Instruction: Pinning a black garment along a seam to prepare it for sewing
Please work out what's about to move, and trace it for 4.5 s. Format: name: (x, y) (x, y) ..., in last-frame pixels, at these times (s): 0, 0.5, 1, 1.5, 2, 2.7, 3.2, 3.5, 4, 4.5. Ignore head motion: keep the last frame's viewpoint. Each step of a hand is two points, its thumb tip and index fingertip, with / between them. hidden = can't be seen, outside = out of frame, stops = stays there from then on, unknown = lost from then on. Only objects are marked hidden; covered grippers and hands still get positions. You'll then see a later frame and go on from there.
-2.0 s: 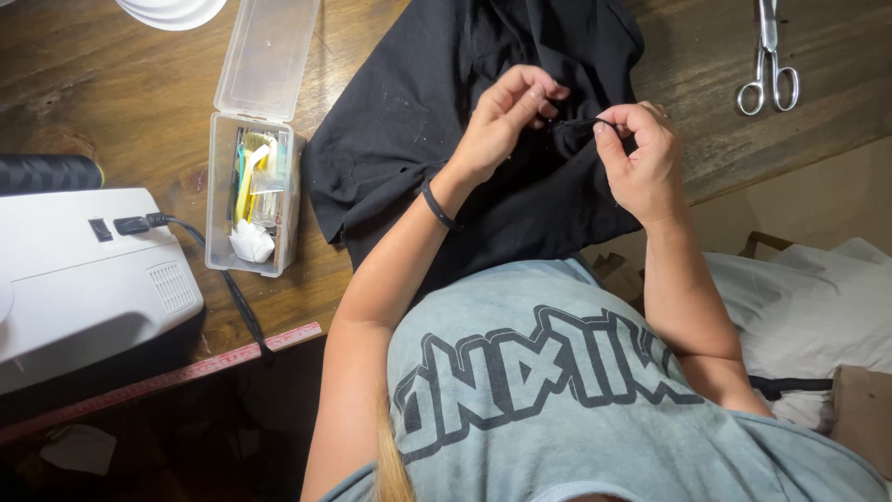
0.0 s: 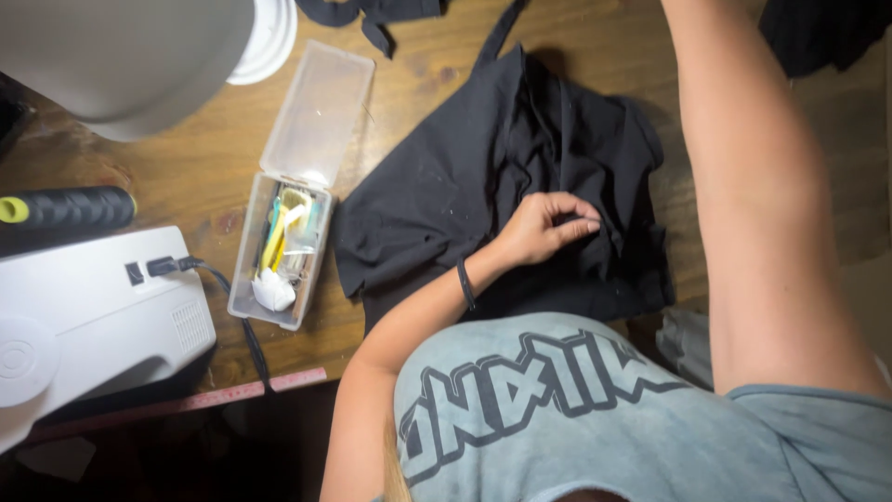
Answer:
black garment: (502, 195) (494, 190) (495, 194) (506, 196) (507, 197) (501, 201) (502, 204) (506, 200) (511, 204) (509, 219)
white-headed sewing pin: hidden hidden hidden (605, 230) (598, 229) (591, 217) (597, 225) (596, 233) (587, 216) hidden
left hand: (594, 228)/(596, 217) (591, 221)/(593, 211) (590, 224)/(590, 214) (591, 233)/(596, 219) (593, 231)/(596, 215) (597, 238)/(598, 202) (592, 242)/(590, 191) (592, 232)/(586, 190) (590, 224)/(596, 197) (583, 227)/(586, 227)

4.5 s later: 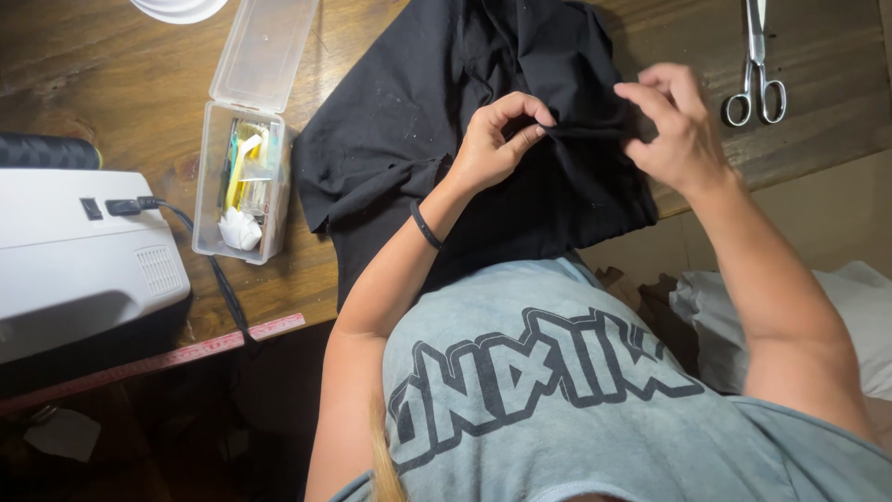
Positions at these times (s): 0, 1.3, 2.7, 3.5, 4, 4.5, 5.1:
black garment: (474, 132) (483, 155) (490, 150) (494, 157) (497, 160) (505, 136) (501, 141)
white-headed sewing pin: hidden (500, 172) (496, 115) (497, 109) (501, 118) stops
left hand: (545, 126)/(547, 124) (569, 242)/(550, 211) (426, 154)/(413, 159) (556, 201)/(555, 201) (537, 165)/(529, 166) (533, 170)/(506, 166) (532, 188)/(510, 166)
right hand: (641, 118)/(623, 96) (562, 147)/(526, 150) (573, 84)/(571, 88) (558, 164)/(537, 165) (570, 159)/(570, 127) (677, 75)/(668, 76) (543, 187)/(519, 173)

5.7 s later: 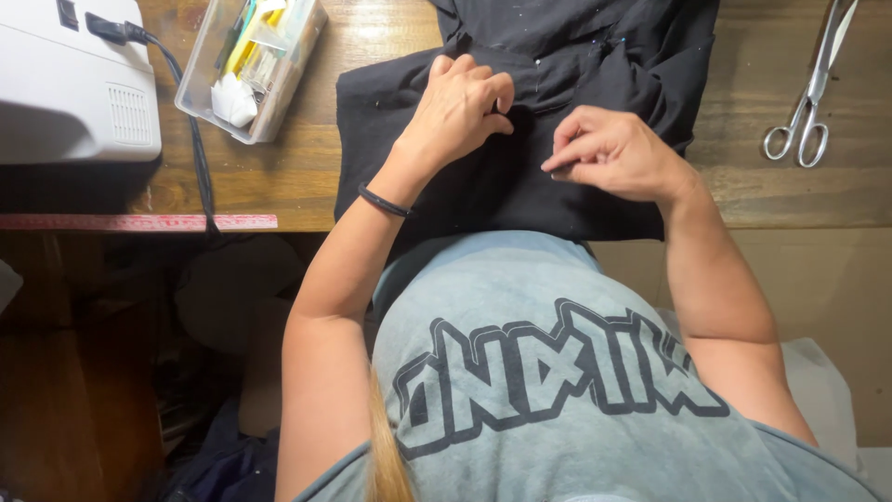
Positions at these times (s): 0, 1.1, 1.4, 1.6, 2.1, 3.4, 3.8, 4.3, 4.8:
white-headed sewing pin: (538, 66) (516, 74) stops
left hand: (508, 129)/(496, 108) (514, 126)/(526, 129) (527, 152)/(527, 129) (522, 151)/(526, 129) (521, 136)/(525, 130) (516, 139)/(520, 126) (520, 139)/(522, 129) (511, 128)/(510, 131) (512, 133)/(509, 129)
right hand: (554, 174)/(543, 166) (533, 132)/(542, 133) (534, 123)/(539, 128) (531, 127)/(540, 131) (530, 128)/(540, 131) (527, 139)/(533, 134) (531, 133)/(536, 130) (579, 115)/(596, 88) (580, 127)/(584, 110)

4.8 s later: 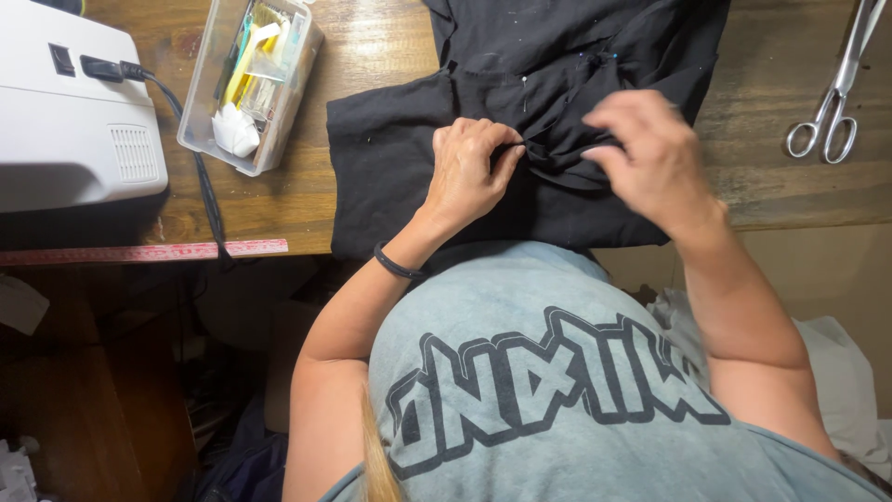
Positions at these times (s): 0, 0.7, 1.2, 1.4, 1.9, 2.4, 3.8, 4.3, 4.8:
black garment: (537, 109) (540, 104) (538, 99) (538, 97) (540, 103) (541, 104) (543, 80) (528, 98) (542, 101)
right hand: (590, 142)/(594, 126) (556, 144)/(552, 126) (595, 122)/(613, 122) (570, 144)/(571, 113) (544, 159)/(545, 150) (542, 152)/(544, 149) unknown

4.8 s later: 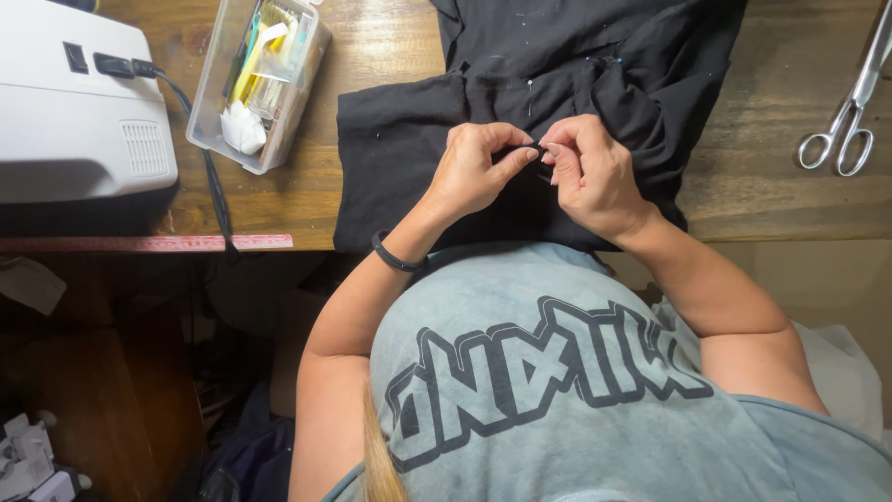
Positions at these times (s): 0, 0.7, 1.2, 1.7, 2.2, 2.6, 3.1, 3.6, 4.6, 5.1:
black garment: (546, 105) (547, 106) (546, 111) (547, 109) (549, 111) (547, 121) (543, 127) (532, 140) (529, 137) (545, 145)
white-headed sewing pin: (530, 92) (529, 92) (530, 90) (529, 88) (527, 95) (525, 109) hidden hidden hidden hidden
left hand: (531, 154)/(531, 147) (530, 160)/(539, 146) (530, 160)/(522, 118) (526, 161)/(528, 112) (504, 131)/(507, 116) outside (446, 50)/(415, 37) (436, 150)/(438, 93) (471, 143)/(447, 125) (488, 165)/(485, 144)
right hand: (556, 137)/(556, 145) (538, 154)/(544, 157) (548, 132)/(553, 131) (541, 132)/(545, 133) (544, 176)/(540, 162) (540, 198)/(552, 182) (480, 165)/(520, 147) (519, 51)/(530, 73) (485, 169)/(488, 168) (521, 190)/(511, 210)

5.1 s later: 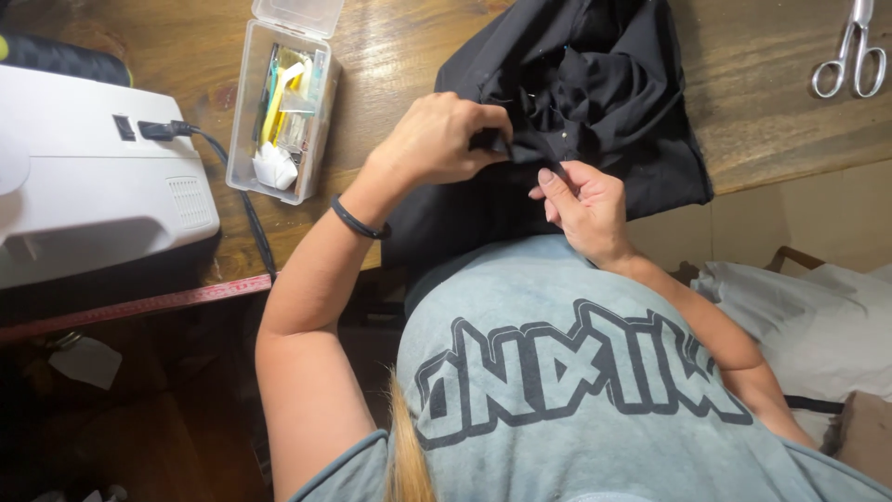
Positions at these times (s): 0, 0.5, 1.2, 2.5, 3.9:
left hand: (506, 155)/(500, 137) (554, 140)/(551, 113) (541, 126)/(555, 127) (556, 149)/(548, 142) (540, 155)/(538, 112)
right hand: (543, 172)/(535, 195) (543, 189)/(543, 182) (545, 176)/(547, 166) (559, 139)/(565, 141) (562, 145)/(553, 124)

